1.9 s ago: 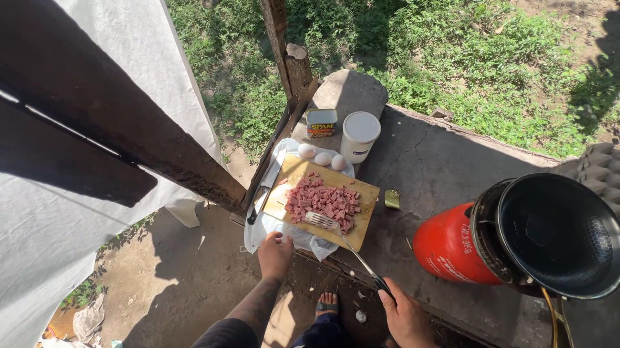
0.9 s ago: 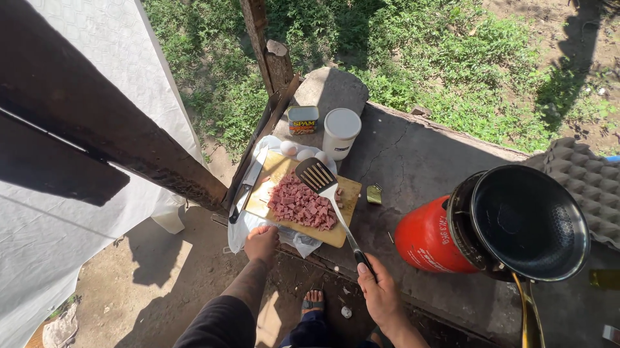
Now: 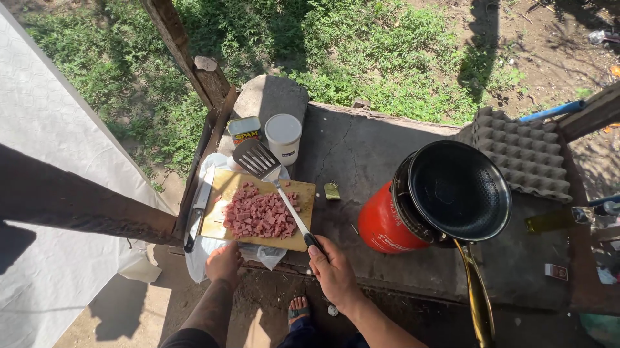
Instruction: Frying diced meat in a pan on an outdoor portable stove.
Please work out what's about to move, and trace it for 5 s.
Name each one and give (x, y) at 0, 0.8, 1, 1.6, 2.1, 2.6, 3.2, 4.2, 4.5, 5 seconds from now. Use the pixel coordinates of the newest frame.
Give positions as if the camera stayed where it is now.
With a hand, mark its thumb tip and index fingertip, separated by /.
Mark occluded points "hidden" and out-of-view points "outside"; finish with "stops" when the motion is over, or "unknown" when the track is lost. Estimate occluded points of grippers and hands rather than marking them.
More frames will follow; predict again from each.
slotted metal spatula: (283, 195) (322, 209) (328, 219) (318, 202) (318, 213) (328, 211) (531, 193) (567, 235) (574, 233) (558, 217)
black frying pan with gold handle: (459, 191) (459, 191) (459, 191) (459, 191) (459, 191) (459, 191) (456, 196) (467, 202) (469, 204) (474, 199)
left hand: (235, 243)/(233, 248) (278, 207)/(275, 200) (280, 213)/(273, 198) (292, 249)/(271, 196) (293, 251)/(268, 198) (305, 241)/(297, 214) (468, 266)/(467, 291) (463, 279)/(453, 302) (462, 275)/(458, 299) (463, 263)/(452, 286)
right hand: (311, 248)/(303, 241) (343, 258)/(338, 252) (347, 261)/(349, 246) (338, 239)/(338, 225) (344, 259)/(348, 236) (354, 286)/(342, 277) (572, 289)/(569, 270) (618, 293)/(619, 257) outside (605, 273)/(602, 240)

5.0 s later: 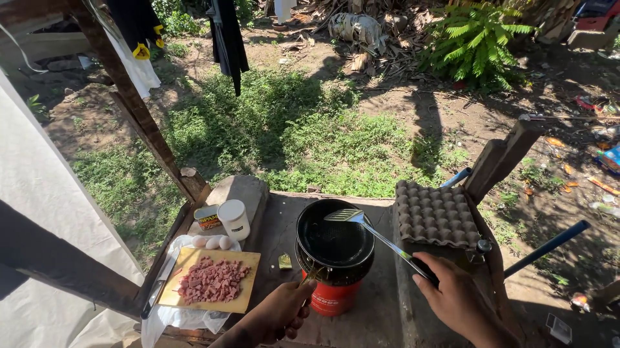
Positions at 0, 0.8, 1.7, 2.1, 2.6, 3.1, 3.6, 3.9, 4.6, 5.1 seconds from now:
slotted metal spatula: (380, 237) (373, 226) (385, 234) (384, 234) (383, 239) (380, 237) (384, 237) (386, 243) (376, 236) (386, 235)
right hand: (416, 276)/(416, 252) (402, 272)/(408, 258) (420, 279)/(425, 257) (417, 282)/(420, 268) (414, 286)/(418, 275) (415, 284)/(422, 267) (418, 287)/(422, 271) (416, 289)/(424, 276) (403, 276)/(405, 272) (409, 275)/(411, 276)

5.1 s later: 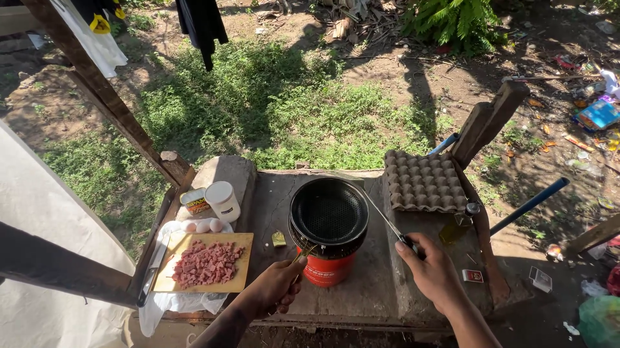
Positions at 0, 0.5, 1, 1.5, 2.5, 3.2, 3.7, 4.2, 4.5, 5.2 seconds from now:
slotted metal spatula: (376, 208) (376, 219) (380, 217) (382, 218) (320, 135) (238, 258) (245, 253) (242, 255) (240, 259) (242, 262)
left hand: (304, 257)/(296, 278) (300, 255)/(298, 280) (302, 271)/(290, 268) (290, 291)/(278, 280) (188, 278)/(186, 272) (203, 284)/(187, 256) (222, 282)/(210, 235) (224, 282)/(212, 237) (224, 282)/(217, 240) (223, 280)/(221, 244)
right hand: (400, 245)/(402, 245) (401, 255)/(402, 257) (408, 259)/(403, 261) (411, 256)/(404, 259) (322, 179)/(318, 186) (242, 292)/(246, 290) (249, 281)/(255, 273) (246, 281)/(251, 273) (247, 287)/(253, 278) (246, 289)/(254, 284)

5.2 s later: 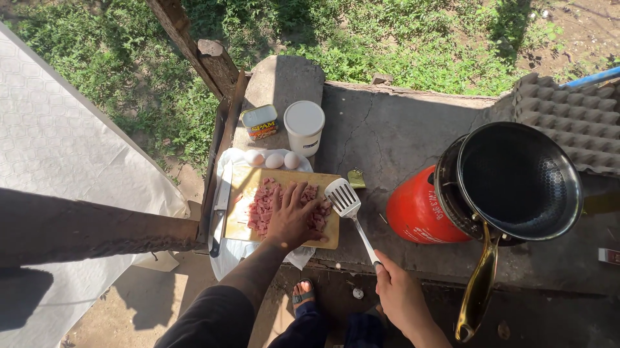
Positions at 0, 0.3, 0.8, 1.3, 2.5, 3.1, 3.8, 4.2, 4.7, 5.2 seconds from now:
slotted metal spatula: (358, 227) (354, 238) (336, 240) (329, 241) (321, 235) (353, 225) (605, 224) outside (606, 206) (592, 211)
portion of diced pink meat: (312, 207) (312, 207) (313, 212) (310, 213) (302, 211) (324, 182) (530, 173) (505, 183) stops
left hand: (325, 241)/(319, 197) (326, 241)/(308, 189) (322, 243)/(307, 187) (319, 241)/(318, 197) (312, 224)/(313, 193) (338, 213)/(340, 168) (569, 213)/(599, 155) (520, 190)/(539, 161) (507, 200)/(524, 176) (558, 209)/(607, 173)
right hand: (375, 266)/(375, 255) (373, 279)/(371, 266) (356, 280)/(353, 265) (351, 276)/(347, 262) (346, 270)/(341, 256) (387, 270)/(376, 251) outside outside outside outside

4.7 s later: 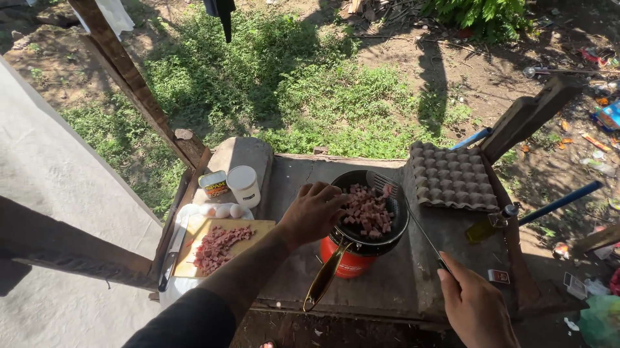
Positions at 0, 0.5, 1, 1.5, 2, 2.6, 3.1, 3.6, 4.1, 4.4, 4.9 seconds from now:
slotted metal spatula: (413, 217) (412, 223) (423, 225) (421, 224) (270, 298) (270, 238) (239, 242) (225, 250) (224, 253) (221, 253) (215, 248)
left hand: (342, 216)/(346, 198) (377, 220)/(390, 192) (357, 217)/(373, 195) (321, 201)/(329, 185) (198, 247)/(192, 239) (229, 271)/(200, 229) (230, 264)/(200, 223) (227, 257)/(200, 223) (218, 245)/(208, 226) (214, 242)/(208, 227) (211, 234)/(203, 218)
right hand: (442, 273)/(446, 256) (444, 280)/(448, 268) (452, 282)/(456, 272) (453, 284)/(457, 270) (310, 340)/(307, 325) (280, 271)/(286, 262) (252, 267)/(256, 257) (238, 269)/(241, 261) (237, 268)/(240, 261) (236, 271)/(238, 263) (230, 270)/(232, 262)

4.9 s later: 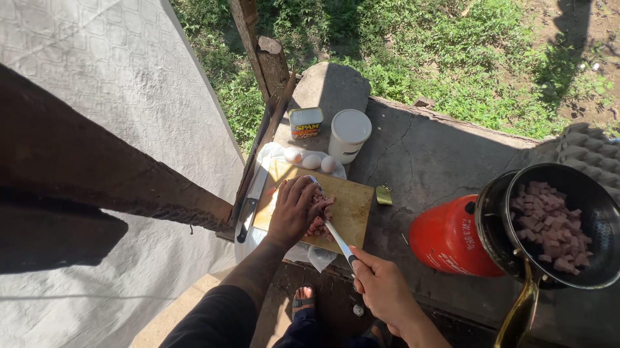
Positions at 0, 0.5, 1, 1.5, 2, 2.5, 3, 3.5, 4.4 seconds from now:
slotted metal spatula: (330, 228) (380, 232) outside outside outside outside outside (607, 278) outside
portion of diced pink meat: (316, 204) (356, 191) (586, 200) (539, 213) stops
left hand: (320, 205)/(315, 183) (375, 206)/(369, 175) outside (606, 238)/(612, 223) (588, 236)/(582, 217) (537, 283)/(503, 280) (547, 325)/(506, 304) (437, 286)/(421, 285) (599, 272)/outside
right hand: (355, 265)/(348, 250) (415, 291)/(403, 270) outside outside outside outside outside outside outside

